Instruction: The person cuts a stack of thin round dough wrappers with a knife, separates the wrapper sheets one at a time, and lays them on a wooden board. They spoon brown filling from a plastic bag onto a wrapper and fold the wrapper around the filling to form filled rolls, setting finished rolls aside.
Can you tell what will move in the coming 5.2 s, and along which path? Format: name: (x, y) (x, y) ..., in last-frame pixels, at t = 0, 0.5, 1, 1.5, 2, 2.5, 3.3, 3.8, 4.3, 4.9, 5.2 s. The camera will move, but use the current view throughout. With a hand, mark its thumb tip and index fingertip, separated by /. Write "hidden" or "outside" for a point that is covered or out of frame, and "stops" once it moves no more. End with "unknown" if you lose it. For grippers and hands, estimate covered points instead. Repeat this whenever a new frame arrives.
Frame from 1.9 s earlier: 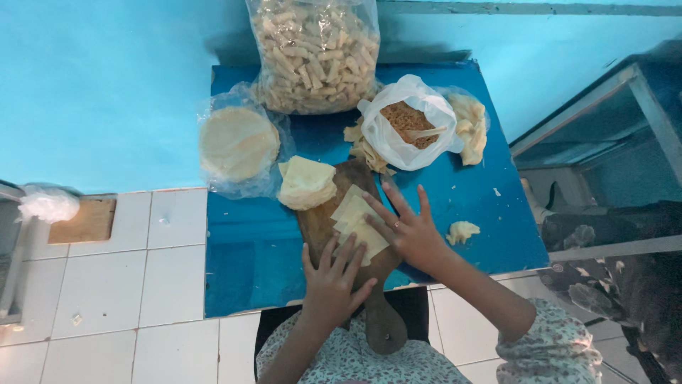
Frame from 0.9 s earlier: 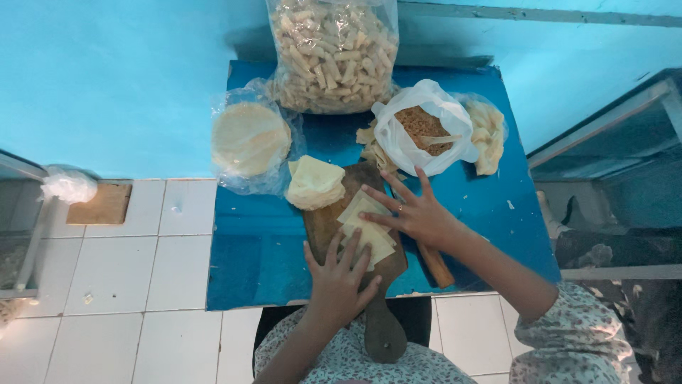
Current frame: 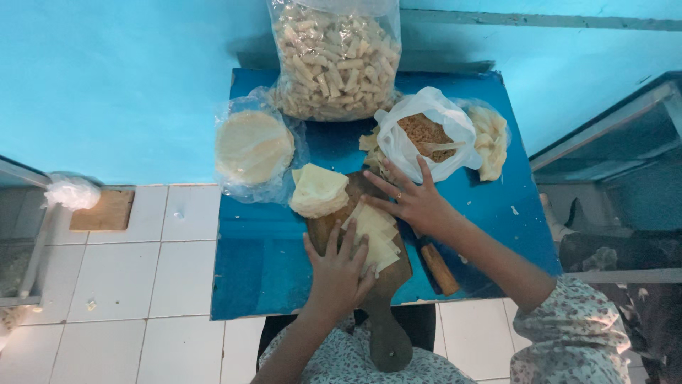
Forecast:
clear plastic spoon: (444, 146) (444, 146) (444, 146) (444, 146) (444, 146) (444, 146) (436, 142) (446, 143) (458, 144) (428, 212) (392, 249)
left hand: (372, 267)/(364, 238) (365, 265)/(361, 235) (361, 264)/(360, 231) (362, 265)/(360, 232) (364, 264)/(360, 230) (362, 263)/(360, 229) (358, 259)/(357, 234) (359, 271)/(341, 252) (353, 263)/(351, 251) (349, 261)/(343, 243) (350, 261)/(342, 242)
right hand: (397, 205)/(360, 197) (461, 214)/(423, 192) (486, 294)/(464, 261) (404, 230)/(375, 205) (396, 217)/(367, 196) (398, 234)/(370, 207) (436, 138)/(435, 126) (454, 129)/(460, 116) (477, 129)/(483, 116) (456, 205)/(461, 190) (415, 243)/(417, 237)

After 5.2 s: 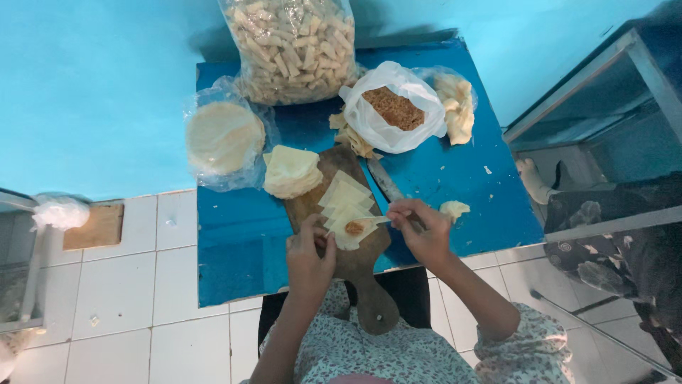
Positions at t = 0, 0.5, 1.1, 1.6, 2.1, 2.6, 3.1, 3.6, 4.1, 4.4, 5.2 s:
clear plastic spoon: (372, 221) (369, 222) (369, 221) (367, 224) (366, 225) (368, 224) (428, 120) (420, 120) stops
left hand: (332, 237)/(322, 219) (335, 236)/(324, 217) (337, 236)/(329, 220) (337, 237)/(329, 221) (339, 238)/(331, 223) (339, 237)/(332, 222) (345, 238)/(345, 220) (351, 237)/(348, 218) (350, 242)/(350, 230) stops
right hand: (393, 212)/(394, 206) (388, 221)/(392, 216) (389, 219)/(391, 216) (398, 223)/(391, 223) (399, 230)/(388, 230) (399, 232)/(390, 231) (443, 118)/(455, 98) (372, 234)/(381, 214) (368, 228)/(382, 201) (365, 230)/(384, 200) (364, 250)/(367, 221)

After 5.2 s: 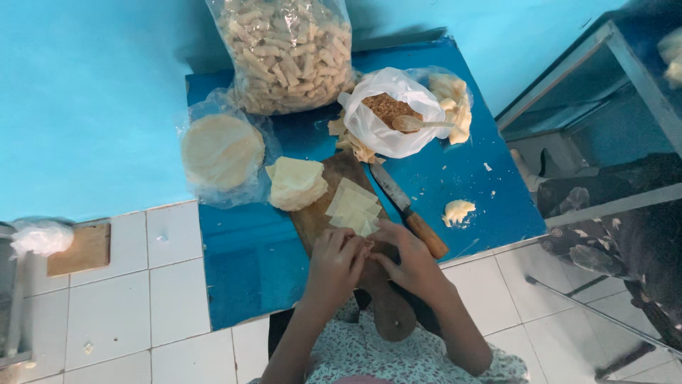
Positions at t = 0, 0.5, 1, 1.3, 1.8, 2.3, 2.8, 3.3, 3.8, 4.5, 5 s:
thin square dough wrapper: (365, 243) (365, 245) (363, 239) (361, 239) (361, 238) (359, 234) (359, 234) (356, 235) (360, 232) (359, 229) (354, 227)
left hand: (366, 253)/(362, 242) (360, 252)/(362, 241) (354, 242)/(357, 240) (356, 242)/(357, 239) (356, 246)/(356, 240) (356, 237)/(356, 234) (356, 239)/(353, 236) (355, 245)/(353, 233) (353, 238)/(354, 230) (352, 230)/(351, 220) (346, 236)/(346, 218)
right hand: (375, 258)/(378, 229) (372, 256)/(375, 224) (373, 239)/(369, 210) (372, 245)/(368, 222) (370, 240)/(367, 227) (373, 234)/(368, 203) (370, 239)/(369, 219) (368, 240)/(367, 227) (369, 237)/(365, 215) (373, 245)/(367, 226) (368, 232)/(360, 215)

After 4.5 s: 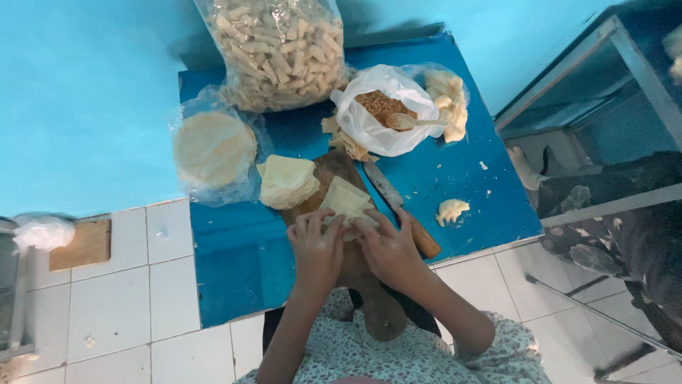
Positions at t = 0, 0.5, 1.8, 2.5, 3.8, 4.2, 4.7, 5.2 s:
clear plastic spoon: (416, 122) (416, 122) (416, 122) (414, 120) (371, 211) (369, 210) stops
left hand: (343, 229)/(342, 219) (337, 235)/(338, 216) (340, 240)/(340, 221) (337, 238)/(320, 232) (332, 232)/(320, 213) (337, 228)/(322, 210) stops
right hand: (365, 243)/(358, 225) (360, 230)/(351, 214) outside (422, 122)/(432, 102) (392, 203)/(402, 181) (393, 207)/(404, 192) (394, 209)/(402, 198) (395, 209)/(401, 203)

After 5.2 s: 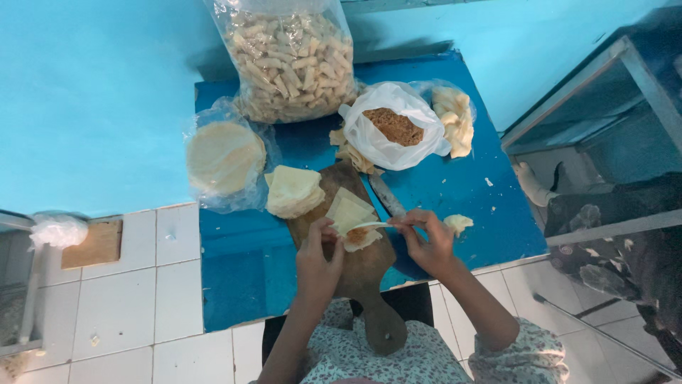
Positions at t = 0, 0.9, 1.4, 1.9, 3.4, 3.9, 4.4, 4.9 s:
clear plastic spoon: (371, 224) (432, 134) (420, 139) stops
thin square dough wrapper: (357, 234) (358, 236) (362, 235) (357, 233) (353, 220) (353, 224) (351, 226) (347, 224)
left hand: (341, 240)/(331, 222) (346, 242)/(343, 225) (350, 244)/(347, 221) (350, 244)/(346, 220) (346, 237)/(346, 207) (350, 240)/(346, 212) (348, 239)/(347, 231) (342, 237)/(343, 233)
right hand: (400, 222)/(407, 217) (458, 130)/(481, 115) (376, 240)/(380, 217) (363, 238)/(374, 211) (363, 235)/(351, 203) (363, 238)/(360, 201) (362, 236)/(356, 217) (365, 232)/(348, 206)

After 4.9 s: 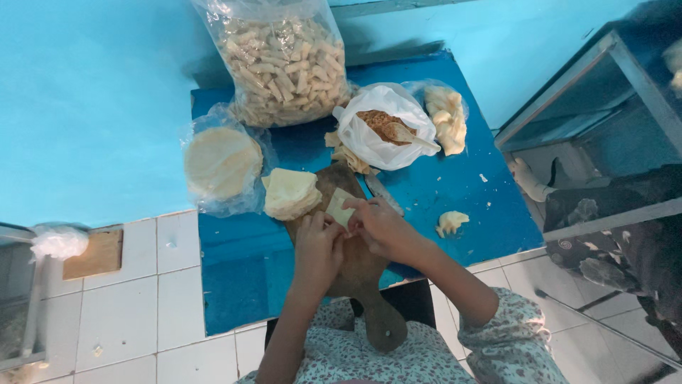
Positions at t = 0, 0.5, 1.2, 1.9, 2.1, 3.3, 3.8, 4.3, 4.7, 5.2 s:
thin square dough wrapper: (345, 224) (346, 224) (348, 224) (345, 226) (346, 227) (335, 169) (314, 145) hidden hidden hidden
left hand: (341, 238)/(342, 234) (342, 235)/(340, 233) (343, 232)/(340, 231) (338, 236)/(333, 219) (338, 235)/(334, 221) (347, 238)/(335, 216) (354, 240)/(342, 218) (353, 238)/(339, 217) (350, 235)/(326, 223) (340, 231)/(332, 221)
right hand: (364, 232)/(346, 206) (356, 234)/(347, 217) (361, 247)/(355, 231) (353, 243)/(348, 212) (356, 244)/(350, 216) (339, 180)/(339, 135) (321, 140)/(317, 96) (365, 8)/outside (423, 146)/(440, 132) (414, 131)/(424, 117)

